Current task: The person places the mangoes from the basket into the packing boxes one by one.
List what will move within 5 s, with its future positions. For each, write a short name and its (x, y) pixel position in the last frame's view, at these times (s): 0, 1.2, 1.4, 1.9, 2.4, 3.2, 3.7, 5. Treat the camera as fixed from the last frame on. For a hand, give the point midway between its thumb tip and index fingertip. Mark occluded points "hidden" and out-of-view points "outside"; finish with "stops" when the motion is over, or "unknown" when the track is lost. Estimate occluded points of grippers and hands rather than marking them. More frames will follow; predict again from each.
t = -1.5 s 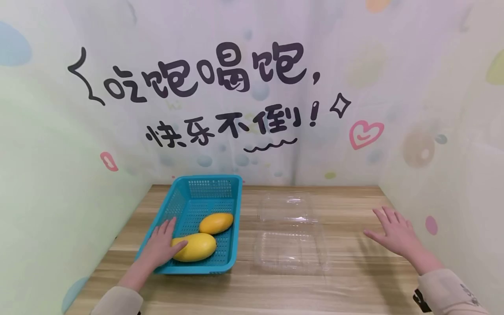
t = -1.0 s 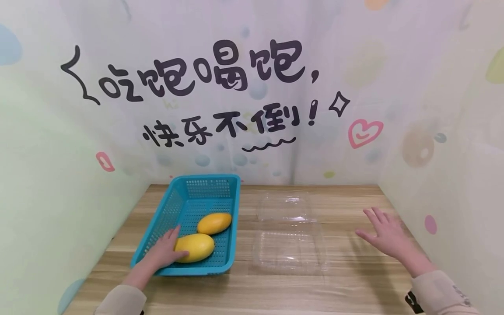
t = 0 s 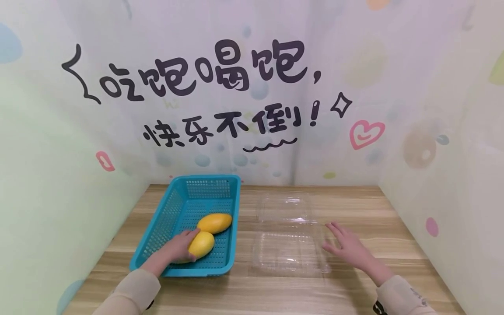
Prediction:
large yellow mango: (193, 247) (193, 248) (193, 248) (193, 249) (191, 238) (229, 203) (261, 208) (285, 237)
left hand: (197, 243) (194, 246) (194, 247) (194, 247) (194, 235) (232, 197) (264, 199) (287, 233)
right hand: (324, 233) (318, 242) stops

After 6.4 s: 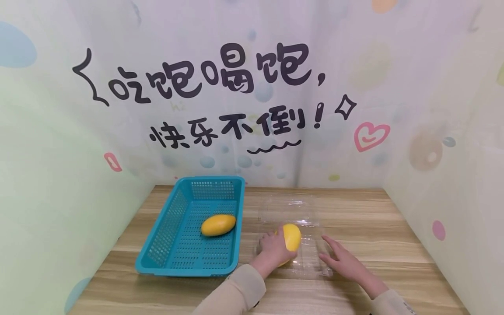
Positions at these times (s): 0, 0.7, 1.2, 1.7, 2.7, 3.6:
left hand: (287, 240) (286, 245) (286, 245) (289, 237) (225, 201) (225, 217)

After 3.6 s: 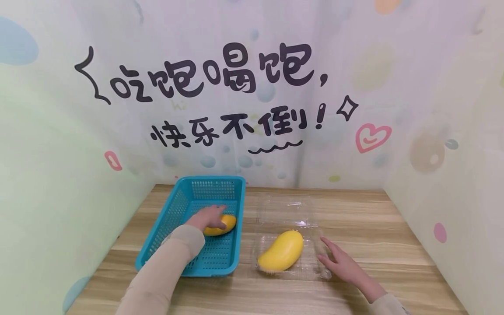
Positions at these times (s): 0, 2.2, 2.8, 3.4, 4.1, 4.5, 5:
small orange-yellow mango: (220, 225) hidden (218, 224) (211, 217) (221, 212) (238, 212) (265, 217)

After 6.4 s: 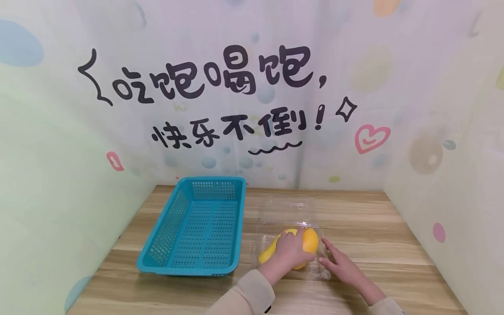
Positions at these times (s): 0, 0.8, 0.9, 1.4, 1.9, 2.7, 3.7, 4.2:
left hand: (307, 242) (311, 249) (310, 249) (312, 252) (313, 253) (310, 253) (264, 229) (255, 234)

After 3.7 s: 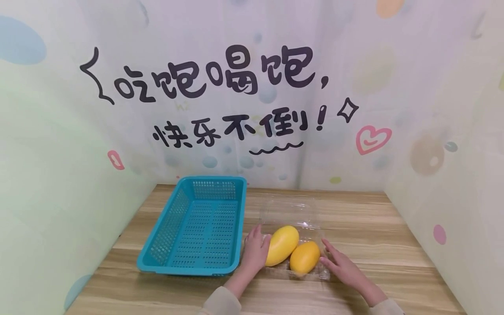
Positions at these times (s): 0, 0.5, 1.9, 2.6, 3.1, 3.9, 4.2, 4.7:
left hand: (264, 230) (255, 234) (255, 242) (256, 245) stops

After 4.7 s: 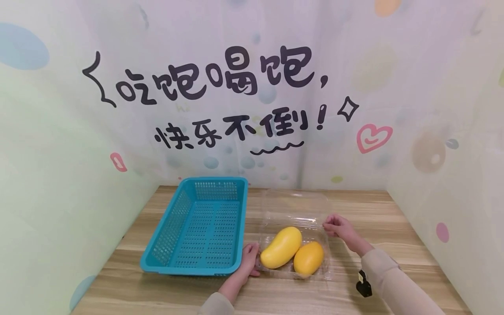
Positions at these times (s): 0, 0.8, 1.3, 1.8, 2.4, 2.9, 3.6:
clear plastic clamshell box: (295, 239) (294, 249) stops
left hand: (258, 246) (256, 245) (256, 251) (256, 259) (260, 261) stops
right hand: (323, 225) (324, 231) (326, 237) (329, 252) (328, 258) stops

